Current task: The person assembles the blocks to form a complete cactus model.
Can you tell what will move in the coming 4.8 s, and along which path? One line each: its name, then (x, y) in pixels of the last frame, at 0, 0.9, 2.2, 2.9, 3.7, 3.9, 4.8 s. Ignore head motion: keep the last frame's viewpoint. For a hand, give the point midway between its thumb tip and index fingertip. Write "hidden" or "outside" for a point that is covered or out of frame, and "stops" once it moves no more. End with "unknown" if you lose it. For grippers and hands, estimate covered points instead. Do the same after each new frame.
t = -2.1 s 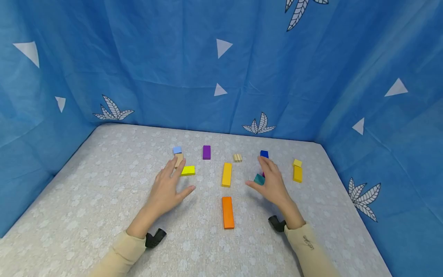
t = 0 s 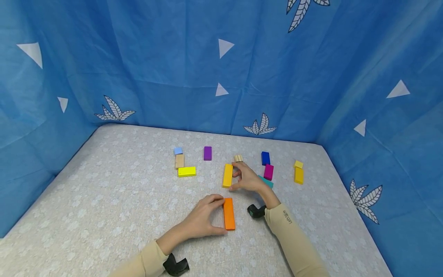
long orange block: (229, 214) (228, 215) (224, 226) stops
long golden yellow block: (228, 175) (228, 176) (226, 190) (225, 194) stops
left hand: (227, 218) (226, 218) (223, 228) stops
right hand: (230, 176) (230, 177) (228, 191) stops

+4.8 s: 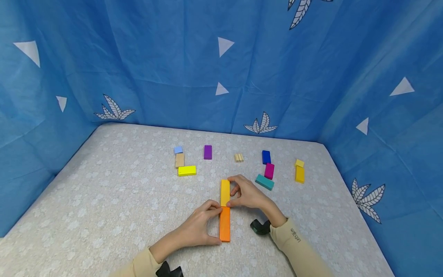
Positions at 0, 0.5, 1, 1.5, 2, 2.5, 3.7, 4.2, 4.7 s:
small striped wooden block: (239, 158) (239, 158) (239, 158) (239, 158) (238, 157) (238, 157) (226, 171) (226, 174) (225, 176)
left hand: (222, 227) (227, 214) stops
right hand: (226, 193) (230, 186) (238, 161) (240, 153) (240, 156) (239, 159) (228, 172) (226, 175) (226, 177)

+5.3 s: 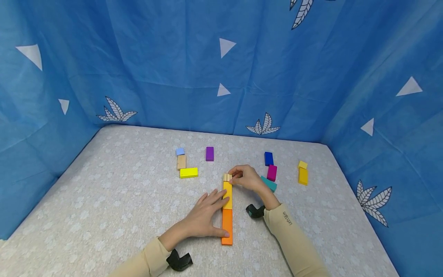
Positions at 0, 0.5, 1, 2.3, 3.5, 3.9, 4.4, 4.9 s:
teal block: (269, 184) (269, 184) (269, 184) (267, 184) (267, 184) (263, 183) (250, 184) (243, 186)
right hand: (228, 180) (229, 180) (232, 176) (274, 184) (274, 188) (269, 187) (255, 187) (249, 189)

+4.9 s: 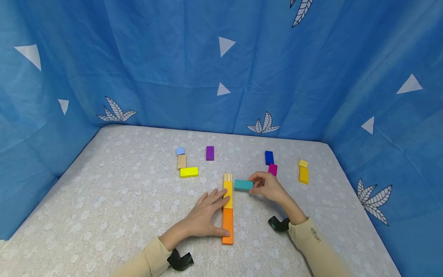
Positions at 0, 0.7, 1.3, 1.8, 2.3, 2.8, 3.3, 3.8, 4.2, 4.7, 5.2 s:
right hand: (249, 188) (247, 192) (247, 192) (246, 192) (248, 192) (266, 175) (277, 169) stops

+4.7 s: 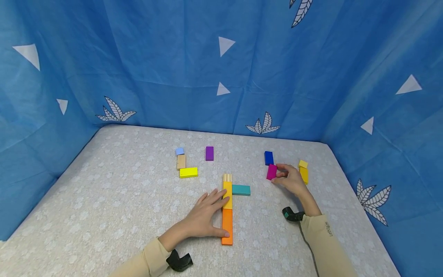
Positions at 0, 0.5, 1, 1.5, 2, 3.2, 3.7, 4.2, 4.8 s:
magenta block: (272, 172) (271, 172) (269, 172) (257, 172) (250, 177) stops
right hand: (276, 173) (275, 173) (273, 172) (260, 173) (253, 177) (251, 180) stops

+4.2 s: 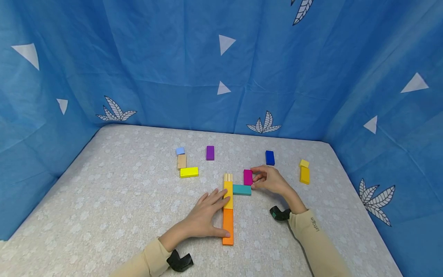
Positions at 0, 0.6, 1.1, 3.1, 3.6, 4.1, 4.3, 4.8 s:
dark blue block: (270, 158) (270, 158) (270, 158) (269, 158) (268, 157) (262, 156) (257, 156) (248, 160)
right hand: (252, 180) (251, 180) (252, 179) (272, 157) (272, 158) (265, 156) (260, 157) (251, 160)

